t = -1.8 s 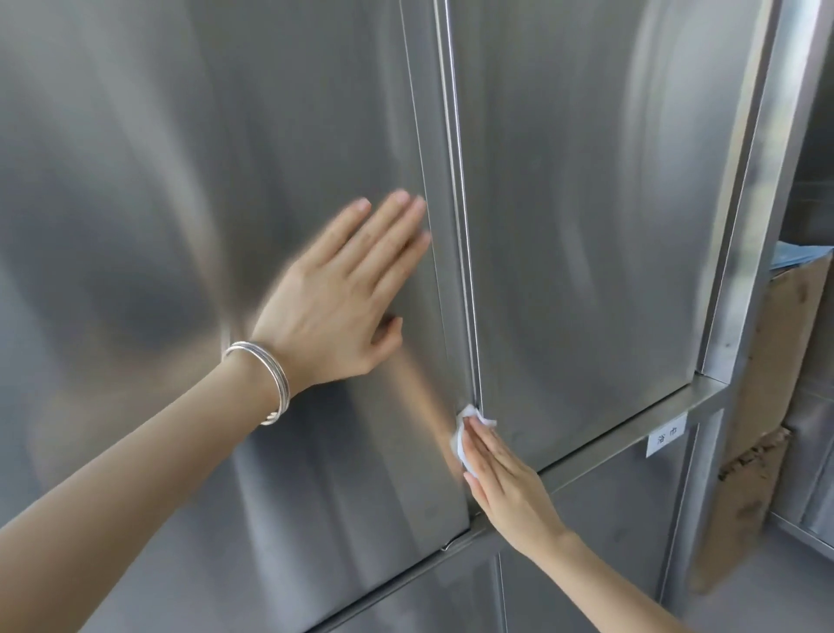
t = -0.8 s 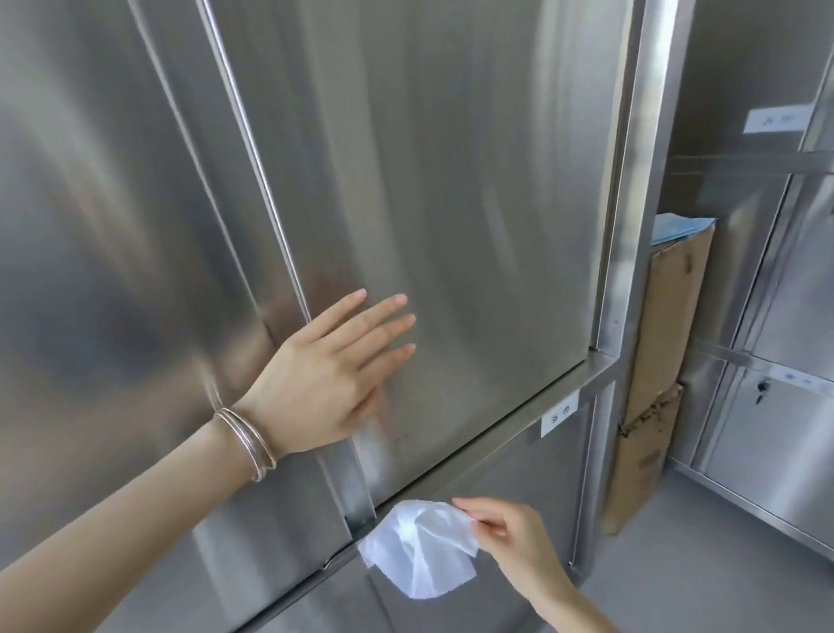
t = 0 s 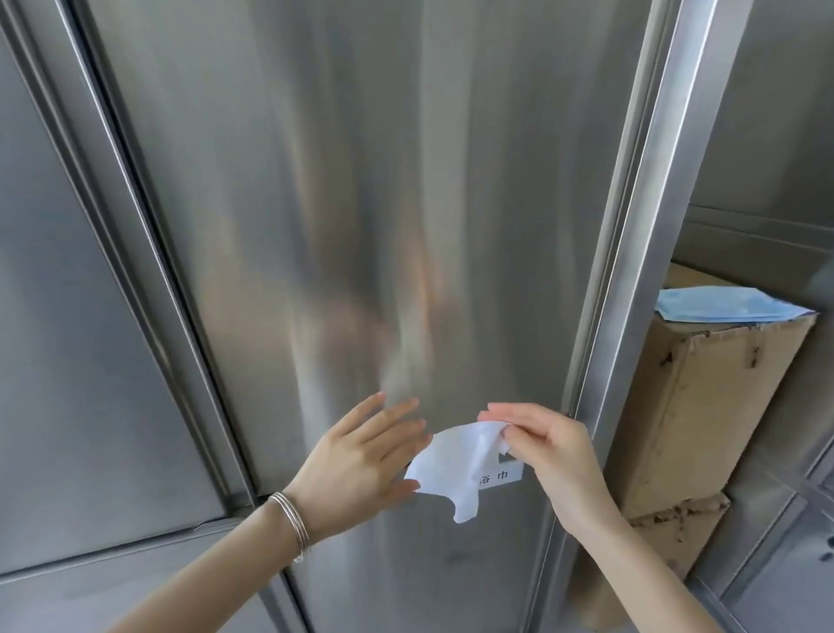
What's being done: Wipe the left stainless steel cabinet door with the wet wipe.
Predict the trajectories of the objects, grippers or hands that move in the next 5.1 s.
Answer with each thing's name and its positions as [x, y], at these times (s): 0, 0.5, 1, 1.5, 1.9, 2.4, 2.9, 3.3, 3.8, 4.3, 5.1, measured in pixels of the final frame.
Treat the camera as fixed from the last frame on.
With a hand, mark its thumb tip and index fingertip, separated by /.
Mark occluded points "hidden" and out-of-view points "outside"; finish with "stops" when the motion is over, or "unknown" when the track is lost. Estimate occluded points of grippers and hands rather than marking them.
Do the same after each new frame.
white wet wipe: [459, 462] [521, 433] [489, 419] [489, 365] [489, 351] [632, 192] outside outside outside outside outside
left hand: [417, 474]/[422, 438] [468, 397]/[476, 403] [478, 371]/[488, 358] [483, 392]/[488, 334] [480, 353]/[473, 330] [543, 180]/[571, 130] [594, 12]/outside outside outside outside [540, 115]/[550, 13]
right hand: [510, 432]/[486, 414] [583, 404]/[553, 403] [490, 416]/[505, 378] [497, 346]/[500, 341] [485, 358]/[491, 335] [660, 194]/[640, 187] outside outside outside outside [614, 46]/outside

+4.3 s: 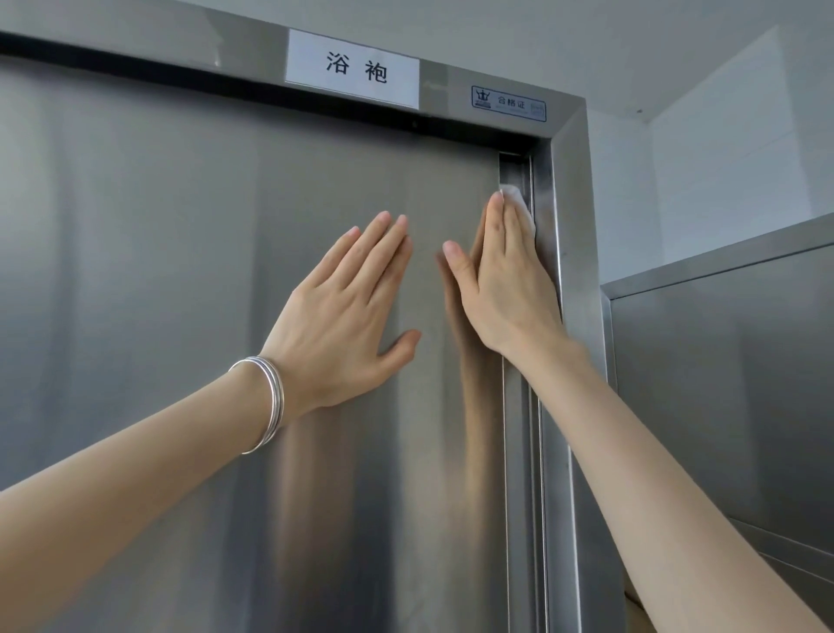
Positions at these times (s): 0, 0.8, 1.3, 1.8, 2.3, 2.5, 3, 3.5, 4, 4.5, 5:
white wet wipe: [515, 206] [516, 364] [517, 540] outside outside outside outside outside outside hidden hidden
left hand: [415, 320]/[397, 231] [386, 475]/[382, 374] [387, 487]/[379, 383] [419, 620]/[446, 517] outside/[464, 559] outside/[466, 562] outside/[468, 563] outside/[457, 623] outside unknown
right hand: [449, 241]/[502, 190] [454, 413]/[513, 350] [456, 611]/[508, 516] outside outside outside outside outside outside unknown

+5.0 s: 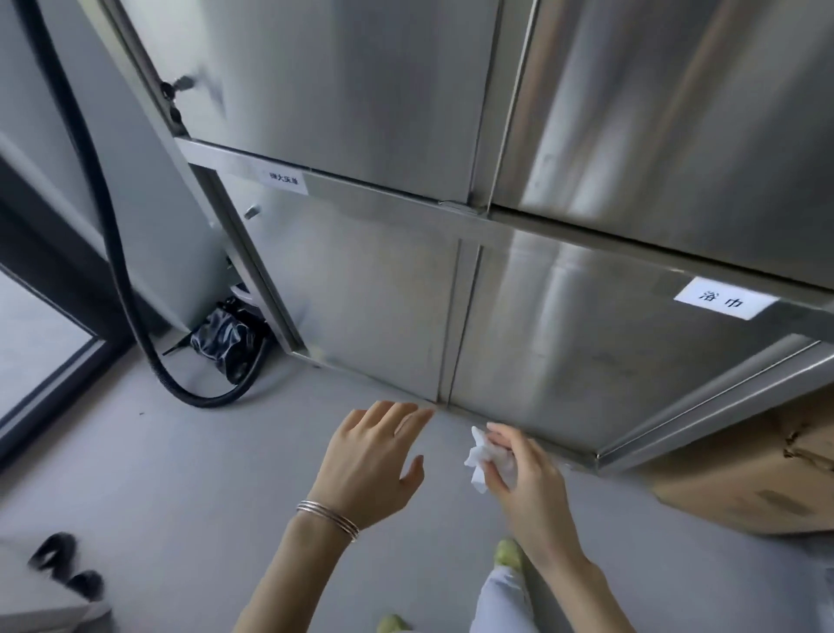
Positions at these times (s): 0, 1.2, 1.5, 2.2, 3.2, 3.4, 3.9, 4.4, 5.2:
white wet wipe: [486, 458] [253, 268] [185, 251] [212, 201] [233, 210] [234, 205] [218, 171] [233, 202] [265, 277]
left hand: [418, 459]/[424, 423] [178, 283]/[199, 279] [112, 258]/[143, 256] [188, 220]/[201, 204] [224, 221]/[197, 184] [224, 225]/[198, 185] [220, 226]/[197, 185] [219, 225]/[195, 186] [224, 232]/[215, 205]
right hand: [482, 462]/[483, 434] [253, 264]/[252, 252] [186, 249]/[189, 236] [221, 206]/[210, 192] [238, 211]/[229, 207] [243, 212]/[232, 206] [231, 181]/[222, 179] [241, 205]/[232, 205] [266, 273]/[267, 278]

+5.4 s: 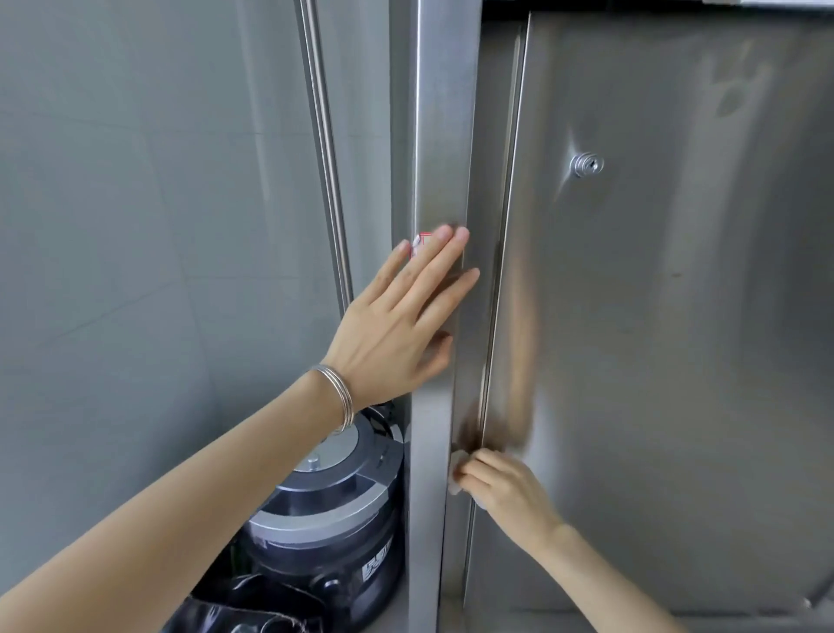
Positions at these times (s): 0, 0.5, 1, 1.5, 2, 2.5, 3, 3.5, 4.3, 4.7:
white wet wipe: [459, 471] [455, 495] [452, 537] [449, 579] [446, 605] [456, 605] outside outside outside outside
left hand: [435, 324]/[462, 266] [449, 391]/[441, 376] [448, 439]/[442, 423] [445, 510]/[432, 488] [446, 506]/[432, 493] [439, 509]/[423, 504] [630, 470]/[627, 449] outside outside outside
right hand: [473, 465]/[466, 485] [468, 496]/[458, 504] [478, 530]/[461, 544] [460, 564]/[461, 581] [459, 595]/[460, 617] [483, 608]/[460, 617] outside outside outside outside

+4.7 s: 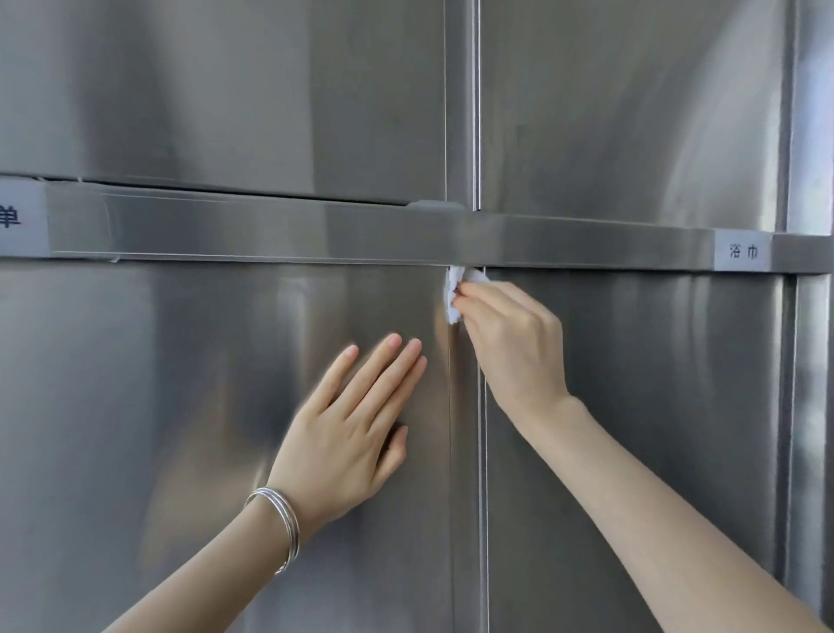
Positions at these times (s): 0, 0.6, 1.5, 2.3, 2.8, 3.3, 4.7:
white wet wipe: [457, 291] [462, 417] [463, 411] [460, 465] [467, 566] outside outside
left hand: [398, 416]/[411, 351] [399, 420]/[411, 350] [403, 425]/[411, 347] [403, 454]/[420, 371] [407, 577]/[440, 499] [435, 618]/[455, 548] outside
right hand: [476, 305]/[455, 316] [483, 415]/[466, 441] [477, 421]/[462, 415] [476, 462]/[463, 474] [483, 563]/[470, 569] outside outside

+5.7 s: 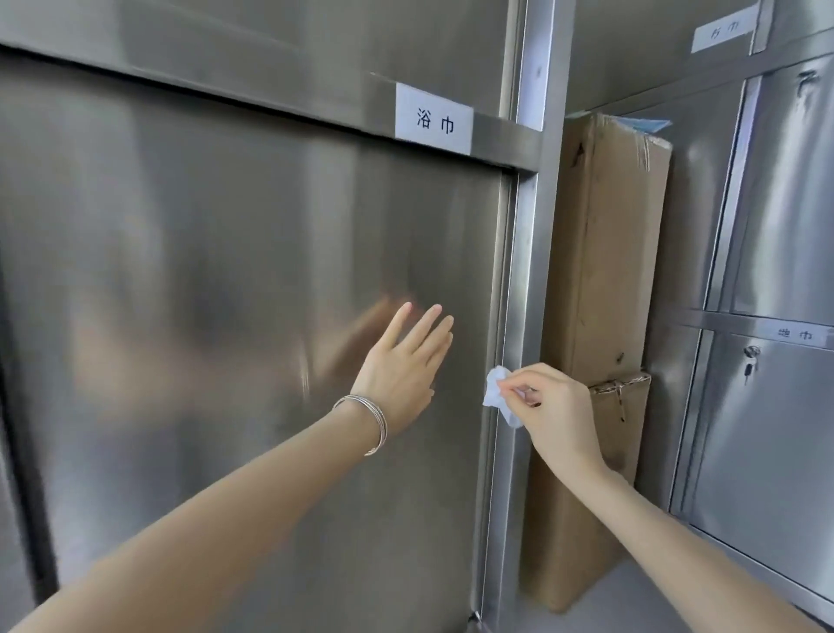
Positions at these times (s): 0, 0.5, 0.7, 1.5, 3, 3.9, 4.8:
white wet wipe: [502, 394] [512, 298] [502, 293] [468, 221] [448, 212] [444, 233] [436, 321]
stainless steel sliding cabinet door: [274, 392] [274, 392] [271, 380] [228, 381] [258, 351] stops
left hand: [436, 378]/[450, 321] [448, 320]/[455, 265] [445, 316]/[456, 266] [378, 304]/[393, 263] [396, 273]/[404, 212] [391, 276]/[398, 213] [389, 376]/[402, 314]
right hand: [511, 391]/[500, 396] [517, 294]/[511, 292] [506, 287]/[502, 287] [478, 213]/[468, 218] [453, 207]/[448, 197] [437, 249]/[439, 220] [447, 315]/[436, 312]

